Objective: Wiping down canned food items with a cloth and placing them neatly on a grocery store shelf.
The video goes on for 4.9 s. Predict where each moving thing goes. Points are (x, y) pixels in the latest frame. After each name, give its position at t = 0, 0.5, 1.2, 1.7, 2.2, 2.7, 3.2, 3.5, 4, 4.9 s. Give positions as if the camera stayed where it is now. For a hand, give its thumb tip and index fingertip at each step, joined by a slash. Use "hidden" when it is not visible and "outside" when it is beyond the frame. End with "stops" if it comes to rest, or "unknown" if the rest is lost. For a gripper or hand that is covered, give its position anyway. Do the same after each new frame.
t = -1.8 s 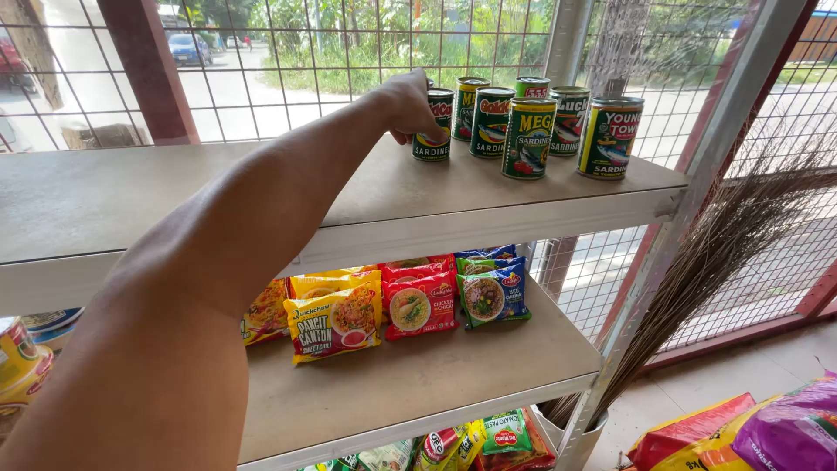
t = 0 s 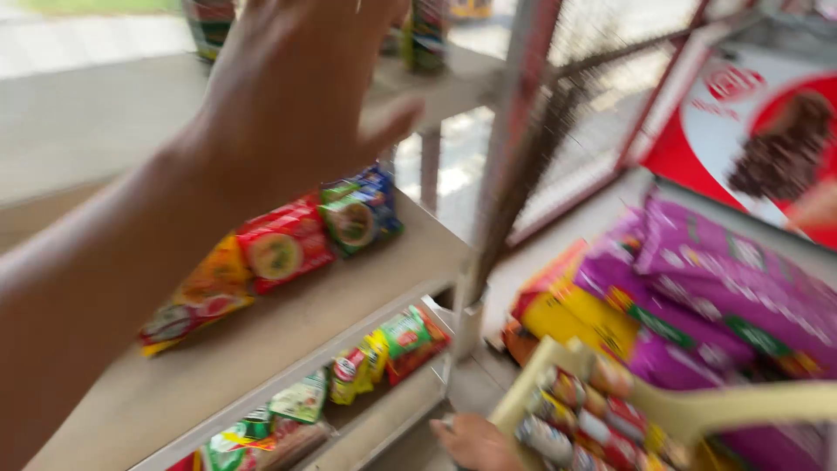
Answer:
red Lami beef loaf can: (562, 386) (562, 386) (562, 386) (562, 386) (562, 386) (562, 386) (562, 386) (559, 389) (566, 367) (427, 391)
grey and white cloth: hidden outside outside outside outside outside outside outside outside (455, 416)
right hand: (433, 418)/(451, 432) (392, 460)/(393, 458) outside outside/(392, 468) outside outside outside outside outside (490, 431)/(479, 386)

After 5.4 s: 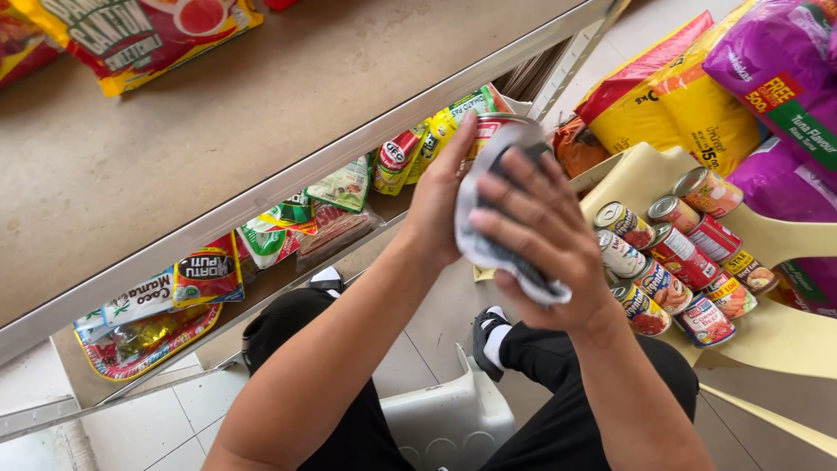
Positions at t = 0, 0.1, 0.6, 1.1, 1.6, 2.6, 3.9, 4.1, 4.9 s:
red Lami beef loaf can: (497, 147) (509, 156) (534, 152) (534, 151) (526, 159) (528, 178) (505, 190) (523, 160) (537, 184)
grey and white cloth: (507, 216) (530, 223) (528, 225) (535, 225) (520, 223) (536, 240) (534, 221) (521, 246) (579, 249)
left hand: (467, 121)/(524, 137) (476, 126)/(526, 139) (485, 128)/(534, 148) (490, 132)/(539, 156) (479, 133)/(532, 151) (495, 136)/(535, 156) (508, 140)/(539, 148) (490, 134)/(540, 160) (520, 147)/(542, 150)
right hand: (506, 240)/(491, 197) (516, 255)/(497, 214) (501, 268)/(496, 220) (521, 273)/(501, 221) (504, 282)/(501, 204) (522, 245)/(554, 178) (544, 261)/(539, 202) (505, 259)/(503, 218) (548, 224)/(554, 193)

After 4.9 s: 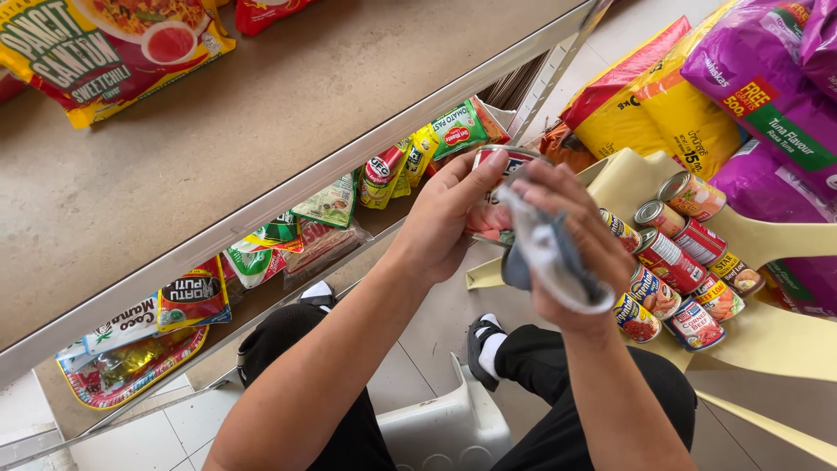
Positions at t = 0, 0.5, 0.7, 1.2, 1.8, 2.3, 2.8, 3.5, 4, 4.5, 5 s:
red Lami beef loaf can: (497, 196) (498, 188) (488, 204) (499, 189) (487, 185) (489, 233) (490, 236) (478, 200) (508, 219) (638, 191) (632, 213)
grey and white cloth: (549, 255) (500, 283) (534, 253) (502, 281) (482, 278) (516, 219) (526, 219) (514, 239) (454, 347) (452, 339) (450, 331)
left hand: (490, 153)/(513, 155) (465, 147)/(514, 170) (472, 154)/(507, 167) (468, 149)/(514, 170) (458, 151)/(506, 185) (479, 169)/(510, 173) (474, 157)/(521, 171) (452, 146)/(505, 168) (537, 223)/(510, 167) (638, 221)/(652, 166) (607, 260)/(622, 224)
right hand: (518, 231)/(523, 200) (496, 263)/(491, 222) (505, 246)/(501, 202) (484, 282)/(477, 247) (480, 291)/(464, 249) (529, 223)/(521, 181) (507, 235)/(503, 189) (512, 236)/(493, 193) (469, 355)/(464, 338) (428, 331)/(418, 298) (449, 320)/(435, 298)

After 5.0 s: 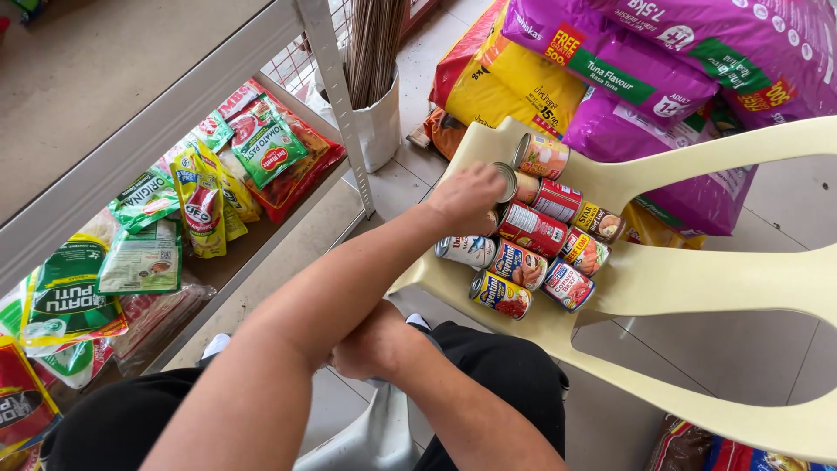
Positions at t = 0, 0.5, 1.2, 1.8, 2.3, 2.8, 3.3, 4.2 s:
white Uni-Pak mackerel can: (466, 250) (486, 248) (173, 244) (85, 244) outside (13, 263) (59, 255) (111, 247)
grey and white cloth: (321, 358) (324, 350) (373, 289) (152, 293) (182, 311) (226, 316) (214, 284) (244, 328)
left hand: (483, 234)/(487, 197) (449, 254)/(474, 227) (203, 192)/(268, 174) (178, 202)/(237, 188) (149, 206)/(218, 183) (152, 186)/(238, 177) (224, 192)/(281, 180) (193, 197)/(253, 192)
right hand: (331, 344)/(317, 324) (332, 359)/(328, 326) (339, 286)/(342, 262) (181, 358)/(137, 293) (194, 319)/(137, 273) (210, 313)/(176, 279) (195, 330)/(192, 259) (230, 321)/(204, 303)

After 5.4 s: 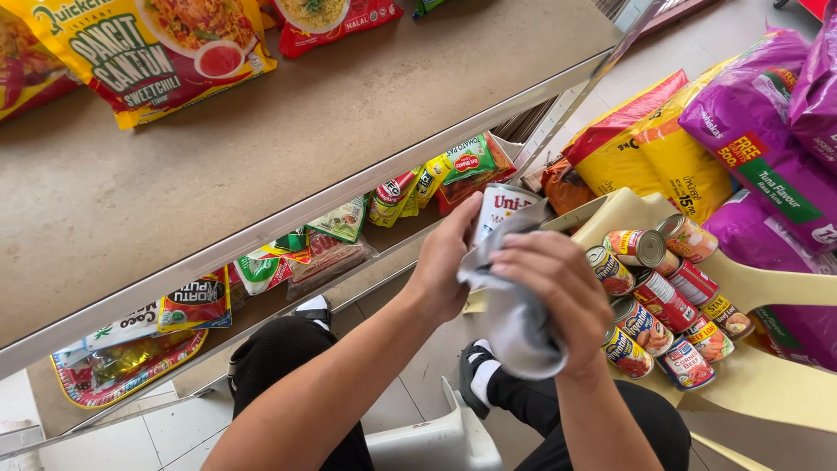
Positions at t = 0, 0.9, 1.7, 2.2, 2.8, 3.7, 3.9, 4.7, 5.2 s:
white Uni-Pak mackerel can: (505, 222) (507, 227) (495, 248) (501, 224) (492, 233) (490, 223) (494, 223) (501, 248) (499, 246)
grey and white cloth: (517, 304) (533, 305) (533, 276) (532, 296) (552, 285) (520, 295) (514, 308) (557, 254) (542, 282)
left hand: (473, 193)/(510, 205) (483, 197)/(506, 204) (489, 197)/(528, 211) (474, 191)/(520, 207) (473, 185)/(516, 198) (472, 185)/(514, 200) (472, 183)/(510, 205) (491, 195)/(521, 213) (492, 197)/(516, 218)
right hand: (498, 290)/(498, 265) (511, 305)/(511, 275) (514, 285)/(513, 247) (512, 301)/(507, 261) (523, 293)/(515, 255) (511, 298)/(510, 260) (498, 318)/(495, 282) (539, 265)/(547, 231) (522, 286)/(530, 247)

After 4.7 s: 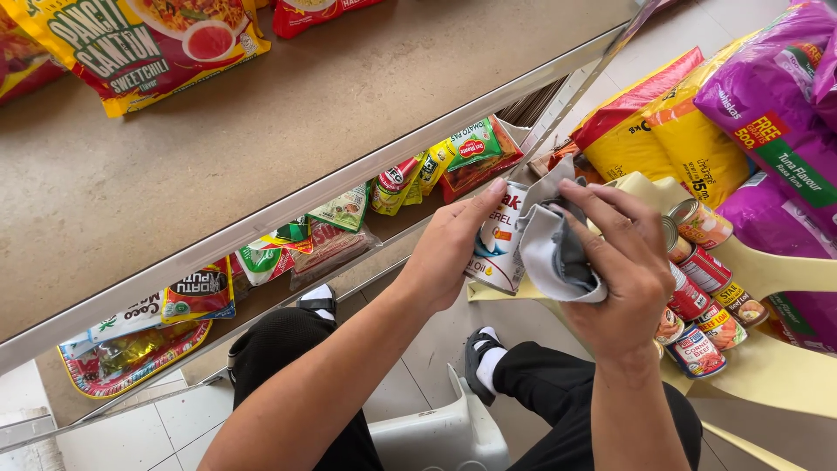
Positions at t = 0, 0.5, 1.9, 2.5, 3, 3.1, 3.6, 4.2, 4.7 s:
white Uni-Pak mackerel can: (502, 237) (500, 235) (488, 220) (484, 209) (489, 229) (480, 213) (486, 227) (480, 238) (498, 241)
grey and white cloth: (560, 242) (544, 272) (493, 265) (491, 281) (535, 258) (510, 297) (526, 257) (521, 254) (552, 246)
left hand: (491, 182)/(523, 200) (492, 184)/(518, 206) (474, 175)/(512, 194) (468, 171)/(503, 194) (474, 168)/(516, 190) (461, 160)/(506, 186) (474, 169)/(506, 187) (471, 169)/(521, 192) (469, 174)/(518, 198)
right hand: (541, 254)/(550, 218) (524, 275)/(531, 235) (492, 284)/(494, 239) (487, 303)/(482, 260) (522, 270)/(531, 227) (503, 303)/(508, 260) (518, 271)/(528, 222) (512, 277)/(516, 229) (527, 271)/(536, 220)

